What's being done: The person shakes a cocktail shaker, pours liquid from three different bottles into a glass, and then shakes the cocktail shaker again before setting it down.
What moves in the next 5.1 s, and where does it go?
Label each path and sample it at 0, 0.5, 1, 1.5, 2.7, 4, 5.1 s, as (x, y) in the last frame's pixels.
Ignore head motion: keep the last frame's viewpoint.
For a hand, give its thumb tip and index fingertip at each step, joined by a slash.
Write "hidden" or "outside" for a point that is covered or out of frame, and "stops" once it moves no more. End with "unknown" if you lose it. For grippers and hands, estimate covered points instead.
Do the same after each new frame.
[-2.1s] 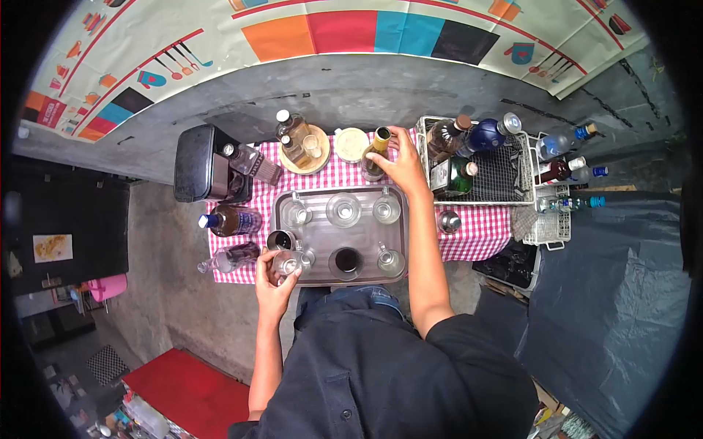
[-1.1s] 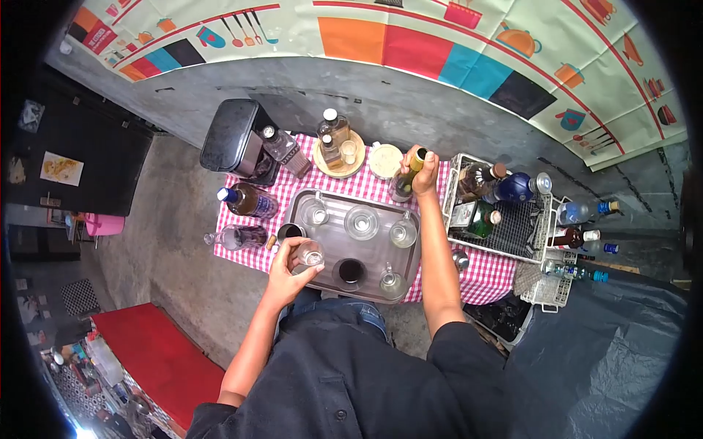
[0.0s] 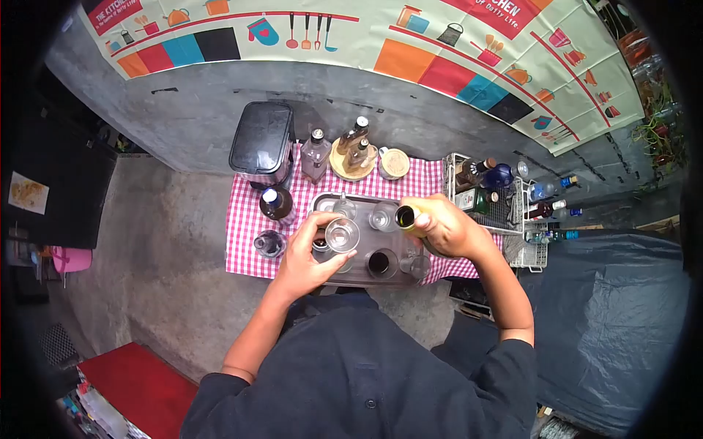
clear shot glass: (342, 235) (315, 254) (296, 266) (294, 268) (296, 270) (299, 268) (311, 270)
wine bottle with yellow neck: (431, 228) (403, 266) (403, 278) (404, 277) (408, 278) (412, 277) (420, 282)
left hand: (349, 254)/(338, 218) (320, 274)/(315, 235) (302, 285)/(303, 249) (298, 285)/(298, 250) (302, 285)/(304, 251) (306, 284)/(307, 251) (314, 287)/(317, 255)
right hand: (414, 219)/(412, 229) (334, 261)/(356, 259) (309, 276)/(338, 264) (303, 279)/(337, 264) (304, 279)/(338, 263) (307, 277)/(340, 264) (318, 282)/(351, 269)

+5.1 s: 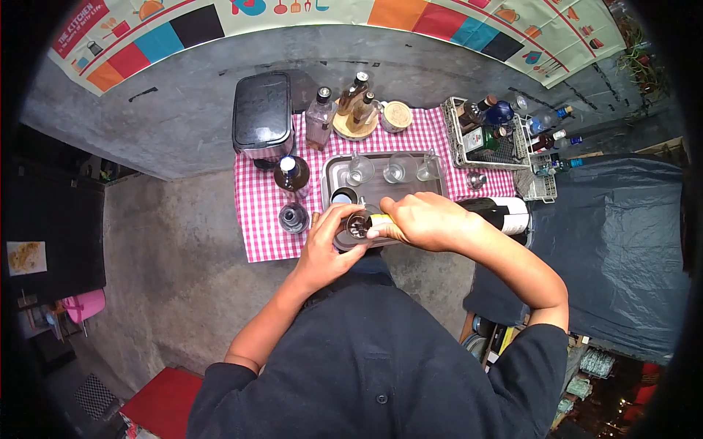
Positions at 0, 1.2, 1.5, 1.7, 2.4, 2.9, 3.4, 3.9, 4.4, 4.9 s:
clear shot glass: (356, 227) (416, 189) (419, 185) (415, 191) (414, 186) (363, 207) (338, 212) (342, 207) (338, 208) (366, 198)
wine bottle with yellow neck: (464, 217) (491, 147) (479, 115) (460, 114) (436, 124) stops
left hand: (363, 244)/(360, 209) (428, 203)/(411, 171) (430, 197)/(412, 170) (428, 200)/(406, 176) (426, 194)/(404, 173) (376, 213)/(356, 194) (351, 218)/(333, 206) (352, 211)/(333, 202) (350, 216)/(334, 197) (376, 206)/(359, 187)
right hand: (371, 235)/(397, 216) (554, 119)/(507, 121) (534, 95)/(498, 96) (502, 89)/(476, 93) (465, 100)/(447, 103) (463, 160)/(465, 140) (412, 223)/(419, 196) (410, 236)/(422, 212) (423, 214)/(433, 192) (460, 139)/(472, 120)

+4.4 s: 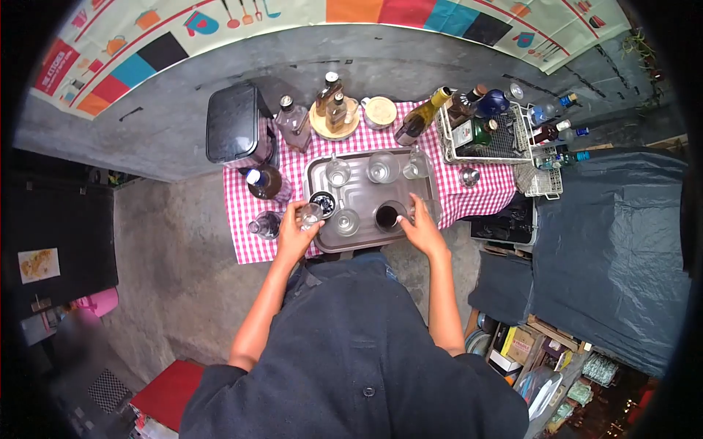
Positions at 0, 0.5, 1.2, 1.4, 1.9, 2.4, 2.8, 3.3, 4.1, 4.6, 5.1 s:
clear shot glass: (310, 215) (334, 205) (354, 211) (356, 207) (356, 189) (347, 165) (343, 165) (331, 193) (299, 232) (289, 241) (291, 244)
wine bottle with yellow neck: (418, 120) (418, 120) (419, 118) (419, 117) (455, 97) (493, 130) (449, 184) (430, 205) (423, 224) (418, 231) (423, 233)
left hand: (322, 223)/(306, 204) (346, 213)/(327, 194) (369, 218)/(346, 200) (370, 211)/(346, 196) (372, 195)/(347, 179) (363, 177)/(338, 152) (359, 182)/(337, 146) (341, 213)/(327, 170) (310, 249)/(302, 208) (302, 257)/(293, 220) (303, 260)/(294, 221)
right hand: (400, 219)/(413, 194) (441, 136)/(456, 114) (418, 99)/(417, 87) (421, 97)/(414, 90) (486, 78)/(473, 85) (574, 126)/(511, 119) (434, 154)/(421, 166) (359, 212)/(366, 185) (311, 252)/(335, 220) (301, 265)/(323, 229) (304, 266)/(324, 232)

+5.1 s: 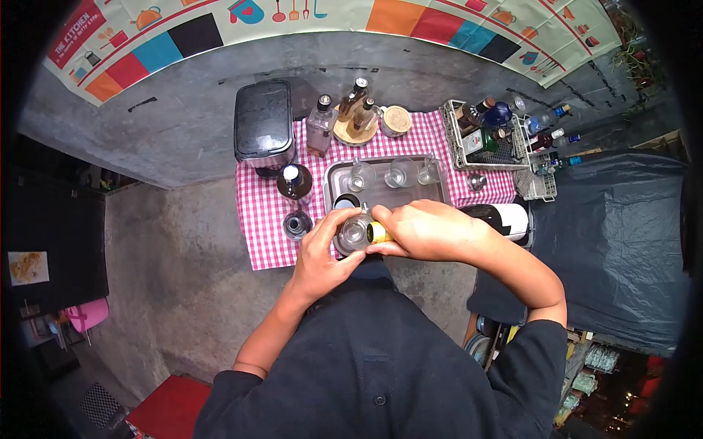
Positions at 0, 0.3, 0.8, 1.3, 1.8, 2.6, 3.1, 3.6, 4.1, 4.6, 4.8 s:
clear shot glass: (353, 234) (354, 234) (356, 232) (376, 222) (406, 206) (453, 175) (430, 182) (418, 190) (408, 190) (362, 213) (350, 218)
wine bottle with yellow neck: (465, 224) (466, 225) (469, 224) (479, 217) (487, 206) (497, 168) (471, 112) (433, 125) stops
left hand: (363, 250)/(358, 210) (363, 250)/(358, 210) (366, 248)/(361, 209) (385, 237)/(380, 200) (415, 219)/(410, 183) (464, 191)/(450, 157) (444, 191)/(423, 165) (433, 197)/(409, 175) (421, 198)/(399, 177) (378, 217)/(357, 199) (363, 222)/(345, 206)
right hand: (373, 254)/(387, 221) (372, 253)/(390, 222) (373, 250)/(391, 220) (394, 238)/(409, 211) (427, 221)/(437, 194) (504, 161)/(499, 144) (503, 86)/(492, 84) (451, 98)/(449, 98) (451, 111)/(450, 101) (436, 192)/(436, 164) (417, 218)/(419, 191)

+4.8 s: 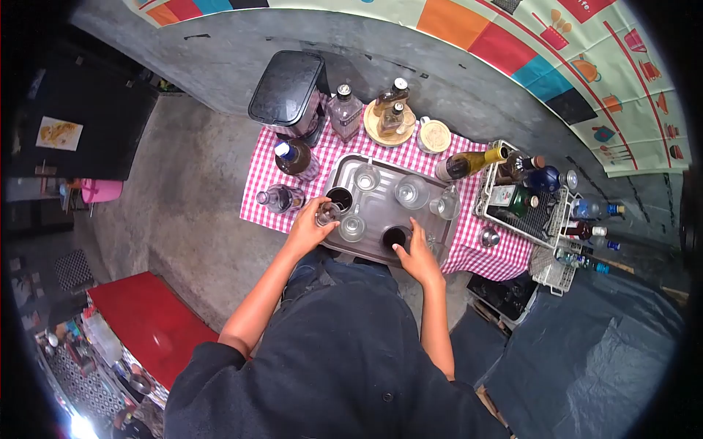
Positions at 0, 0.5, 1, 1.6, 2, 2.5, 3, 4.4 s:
clear shot glass: (327, 214) (333, 204) (336, 204) (237, 204) (253, 184) (275, 186) (271, 180) (261, 188)
steel cocktail shaker cup: (339, 200) (339, 200) (339, 200) (339, 200) (339, 200) (336, 201) (339, 200) (317, 240)
left hand: (338, 224)/(329, 201) (341, 215)/(329, 196) (339, 216)/(329, 197) (242, 224)/(239, 188) (261, 193)/(251, 172) (278, 192)/(273, 175) (276, 187)/(268, 170) (298, 259)/(315, 208)
right hand: (396, 245)/(414, 219) (385, 256)/(409, 234) (366, 260)/(393, 242) (340, 234)/(366, 206) (338, 227)/(358, 196) (331, 219)/(342, 184) (334, 217)/(339, 182) (297, 258)/(325, 215)

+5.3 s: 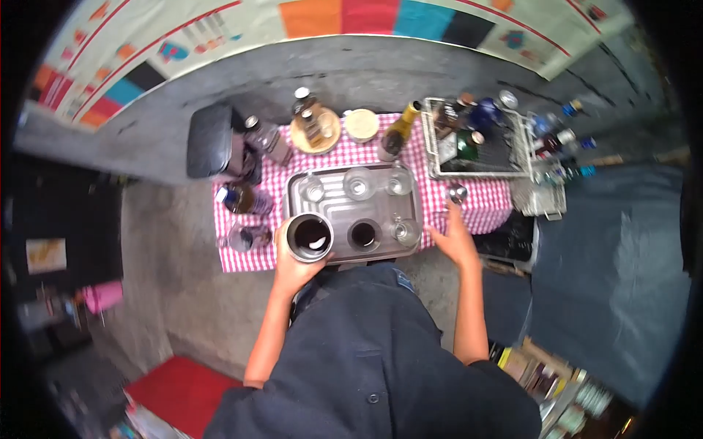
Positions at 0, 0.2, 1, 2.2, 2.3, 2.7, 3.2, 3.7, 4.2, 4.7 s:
steel cocktail shaker cup: (310, 238) (343, 233) (394, 230) (303, 229) (294, 229) (269, 236) (258, 252) (270, 266) (336, 250) (383, 214)
steel cocktail shaker lid: (457, 194) (457, 194) (453, 196) (319, 223) (307, 223) (278, 230) (271, 245) (276, 262) (357, 239) (402, 197)
left hand: (331, 255)/(305, 221) (364, 250)/(335, 216) (410, 245)/(384, 213) (319, 255)/(305, 201) (311, 255)/(296, 200) (288, 263)/(275, 204) (276, 274)/(264, 217) (289, 297)/(300, 225) (346, 278)/(354, 229) (398, 245)/(384, 179)
right hand: (425, 229)/(444, 202) (455, 216)/(474, 192) (450, 207)/(458, 184) (316, 253)/(330, 196) (305, 253)/(318, 196) (277, 258)/(288, 203) (269, 269)/(280, 219) (279, 301)/(273, 205) (343, 273)/(327, 230) (405, 245)/(384, 142)

